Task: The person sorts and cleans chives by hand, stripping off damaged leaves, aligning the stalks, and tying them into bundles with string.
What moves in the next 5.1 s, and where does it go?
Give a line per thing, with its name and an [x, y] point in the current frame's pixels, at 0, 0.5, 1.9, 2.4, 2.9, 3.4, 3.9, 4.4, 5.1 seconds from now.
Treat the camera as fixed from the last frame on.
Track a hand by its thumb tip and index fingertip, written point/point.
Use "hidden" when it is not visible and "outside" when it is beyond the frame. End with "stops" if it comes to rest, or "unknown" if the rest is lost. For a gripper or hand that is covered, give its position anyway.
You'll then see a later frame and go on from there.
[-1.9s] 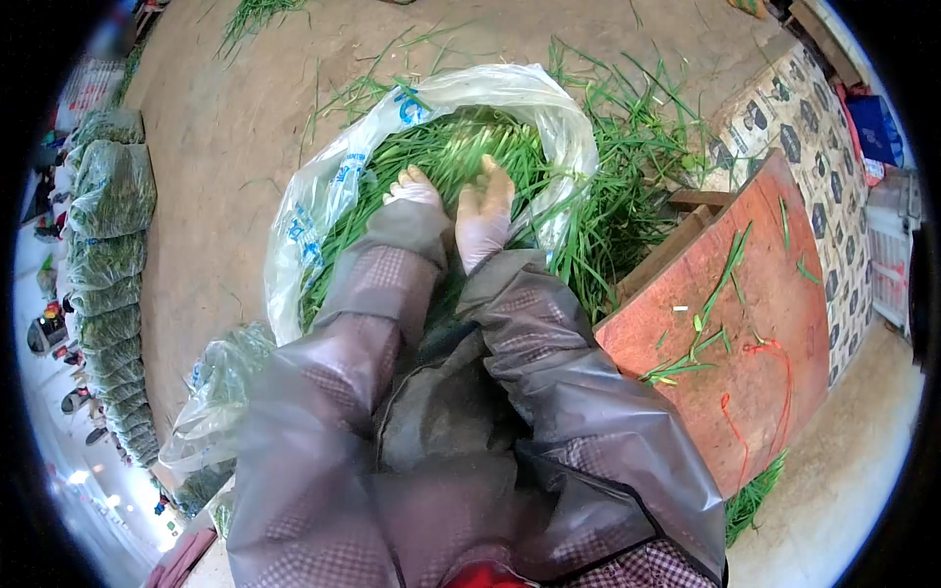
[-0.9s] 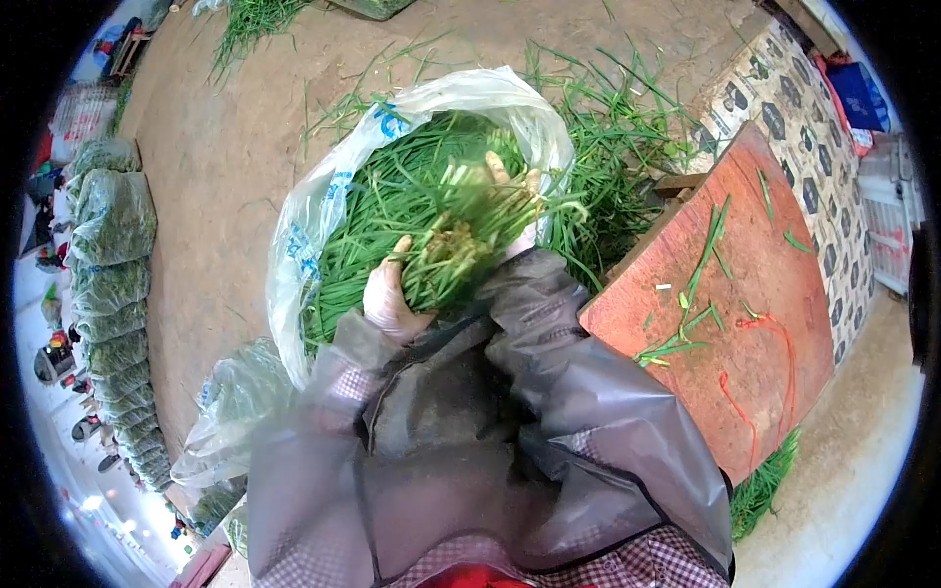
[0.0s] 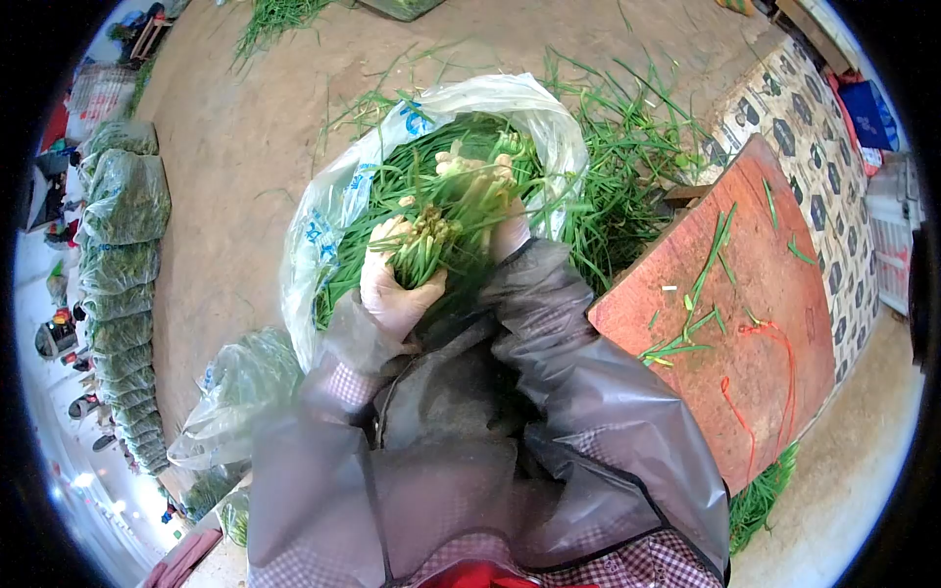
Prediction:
bunch of green chives: [438, 235] [444, 231] [435, 331] [447, 332] [460, 334] [445, 304] [417, 303] [372, 329] [292, 502]
left hand: [439, 274]/[430, 231] [437, 257]/[415, 201] [476, 195]/[461, 179] [485, 198]/[469, 190] [529, 232]/[520, 216] [473, 217]/[474, 204] [379, 219]/[378, 185] [410, 383]/[344, 277] [213, 487]/[213, 455]
right hand: [508, 154]/[443, 158] [527, 206]/[474, 144] [417, 354]/[409, 329] [434, 354]/[426, 328] [446, 356]/[444, 325] [443, 302]/[449, 275] [369, 345]/[370, 261] [319, 353]/[312, 323] unknown

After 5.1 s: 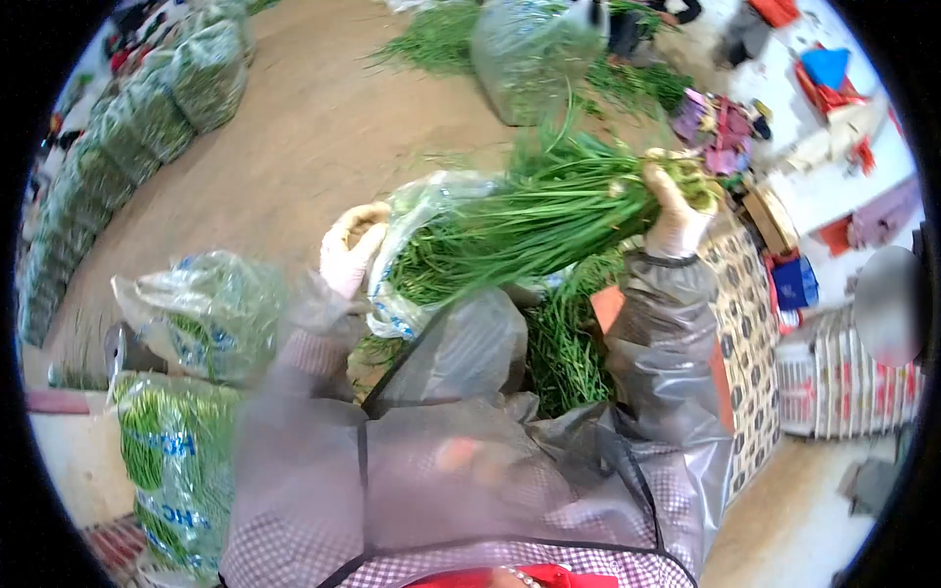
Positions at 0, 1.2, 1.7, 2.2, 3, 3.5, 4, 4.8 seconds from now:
bunch of green chives: [551, 213] [638, 382] [616, 366] [671, 330] [751, 339] [730, 302] [732, 311] [691, 352]
left hand: [376, 224]/[389, 212] [593, 408]/[595, 386] [588, 415]/[590, 393] [614, 392]/[635, 368] [718, 398]/[728, 353] [733, 328]/[734, 318] [731, 340]/[747, 299] [705, 388]/[707, 333]
right hand: [654, 171]/[666, 156] [635, 450]/[669, 412] [643, 383]/[612, 368] [663, 395]/[668, 351] [706, 392]/[743, 342] [724, 346]/[704, 329] [713, 330]/[705, 318] [665, 375]/[680, 340]

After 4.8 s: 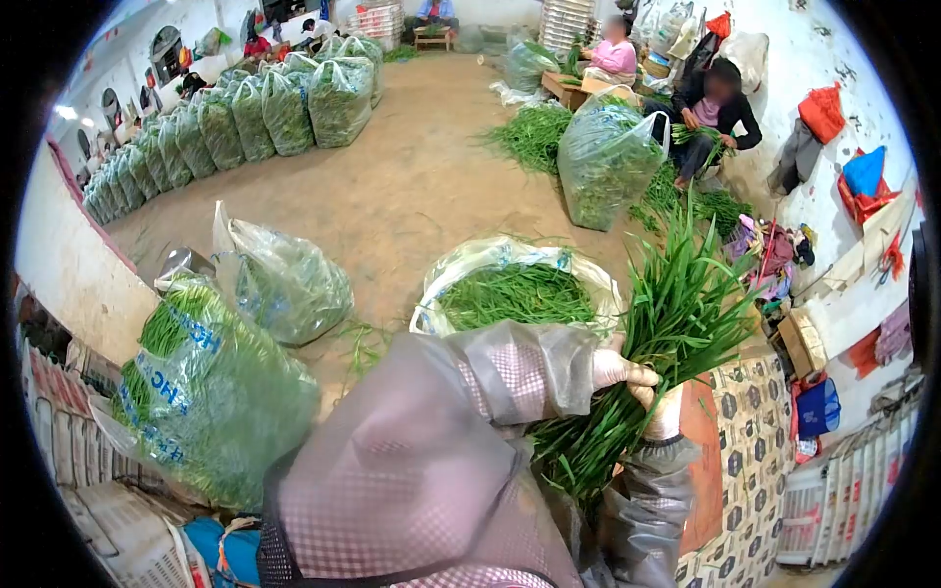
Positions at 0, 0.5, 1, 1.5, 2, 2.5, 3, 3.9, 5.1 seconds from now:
bunch of green chives: [654, 360] [625, 354] [624, 361] [604, 346] [545, 335] [539, 325] [527, 333] [543, 324] [533, 335]
left hand: [660, 384]/[671, 348] [576, 365]/[592, 334] [535, 338]/[546, 312] [614, 359]/[632, 343] [545, 256]/[548, 249] [514, 254]/[516, 255] [495, 255]/[503, 259] [515, 261]/[523, 265] [505, 248]/[511, 244]
right hand: [630, 380]/[648, 355] [640, 348]/[625, 352] [624, 357]/[617, 358] [585, 373]/[595, 335] [572, 424]/[595, 404] [583, 377]/[585, 394] [631, 404]/[620, 398] [554, 378]/[553, 374] [586, 395]/[587, 379]

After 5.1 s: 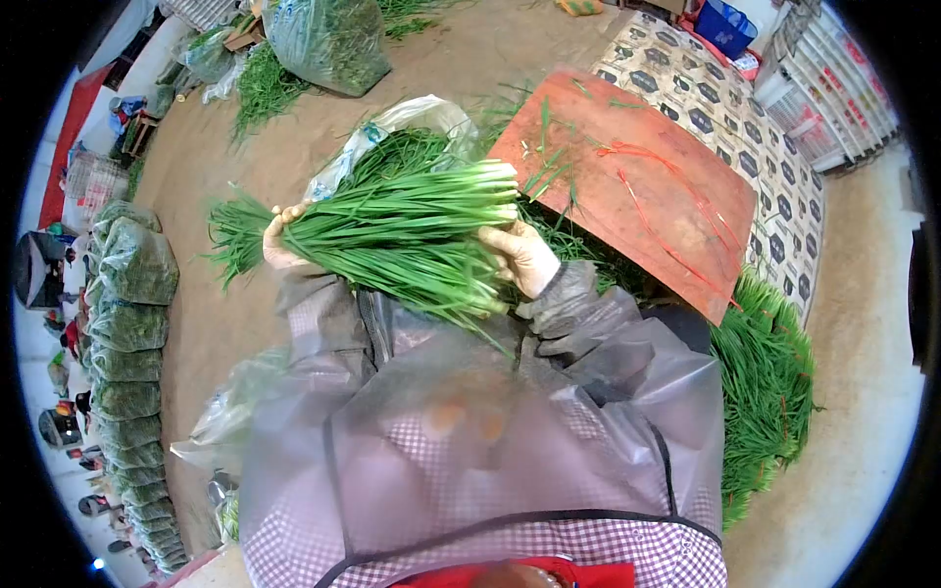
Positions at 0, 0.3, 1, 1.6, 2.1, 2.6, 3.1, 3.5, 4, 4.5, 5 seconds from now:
bunch of green chives: [390, 238] [386, 244] [395, 267] [394, 272] [400, 264] [407, 249] [411, 233] [403, 241] [410, 236] [410, 241] [409, 245]
left hand: [278, 220]/[278, 211] [275, 230]/[275, 221] [280, 239]/[277, 228] [302, 256]/[301, 240] [291, 210]/[292, 197] [305, 203]/[311, 200] [319, 202]/[338, 194] [312, 209]/[326, 199] [318, 206]/[335, 196] [310, 212]/[327, 198] [303, 224]/[314, 213]
right hand: [483, 236]/[471, 218] [497, 264]/[491, 256] [494, 255]/[486, 244] [580, 279]/[582, 249] [509, 264]/[485, 253] [525, 261]/[518, 221] [486, 244]/[490, 233] [543, 314]/[542, 324] [466, 225]/[461, 195] [542, 248]/[525, 245] [573, 272]/[580, 302]

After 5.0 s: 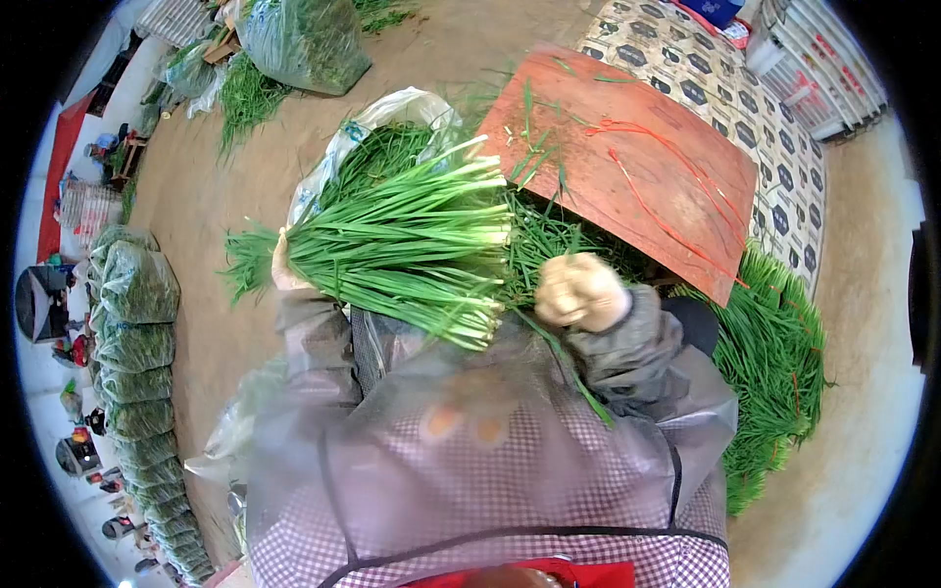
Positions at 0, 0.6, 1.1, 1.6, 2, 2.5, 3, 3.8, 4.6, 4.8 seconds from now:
left hand: [285, 237]/[295, 225] [289, 226]/[296, 218] [291, 225]/[295, 217] [289, 226]/[295, 219] [285, 231]/[293, 225] [289, 232]/[299, 221] [295, 225]/[304, 220] [294, 229]/[313, 216] stops
right hand: [560, 269]/[570, 300] [468, 197]/[447, 186] [490, 185]/[482, 174] [521, 170]/[518, 163] [561, 210]/[565, 203] [531, 182]/[532, 185] [465, 200]/[455, 187] [536, 194]/[535, 209] [557, 231]/[561, 228] [567, 245]/[570, 239]

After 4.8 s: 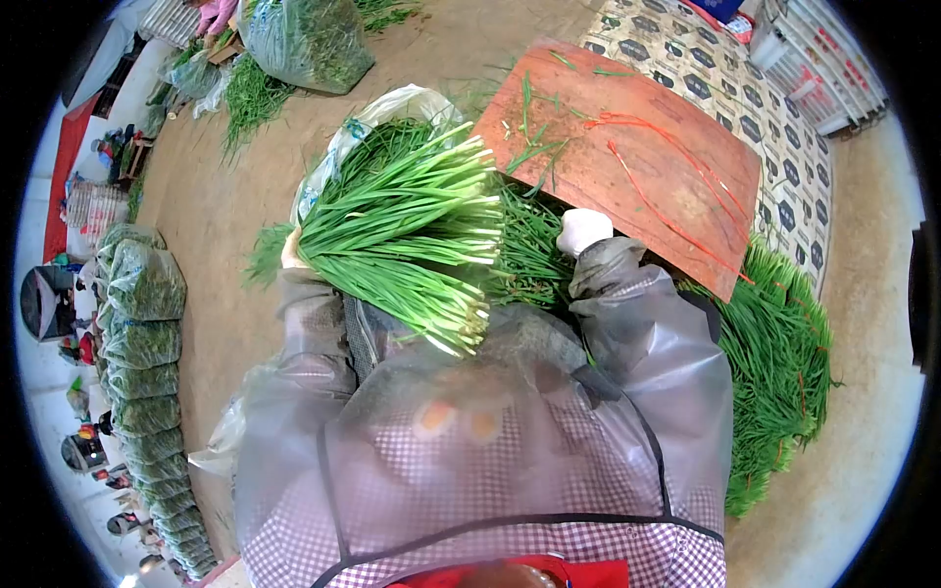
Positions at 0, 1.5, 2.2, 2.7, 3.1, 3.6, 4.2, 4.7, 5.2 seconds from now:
bunch of green chives: [394, 238] [395, 241] [395, 242] [407, 255] [406, 298] [395, 293] [421, 283] [407, 287] [414, 298]
left hand: [296, 229]/[316, 216] [299, 232]/[319, 218] [295, 232]/[317, 216] [283, 268]/[290, 253] [313, 349]/[330, 332] [259, 264]/[268, 193] [420, 247]/[424, 196] [399, 214]/[431, 199] [365, 185]/[403, 195]
right hand: [565, 239]/[569, 232] [518, 218]/[524, 228] [456, 261]/[448, 218] [544, 209]/[499, 180] [492, 262]/[461, 234] [489, 253]/[454, 216] [451, 242]/[456, 151] [437, 231]/[438, 147] [453, 220]/[437, 176]

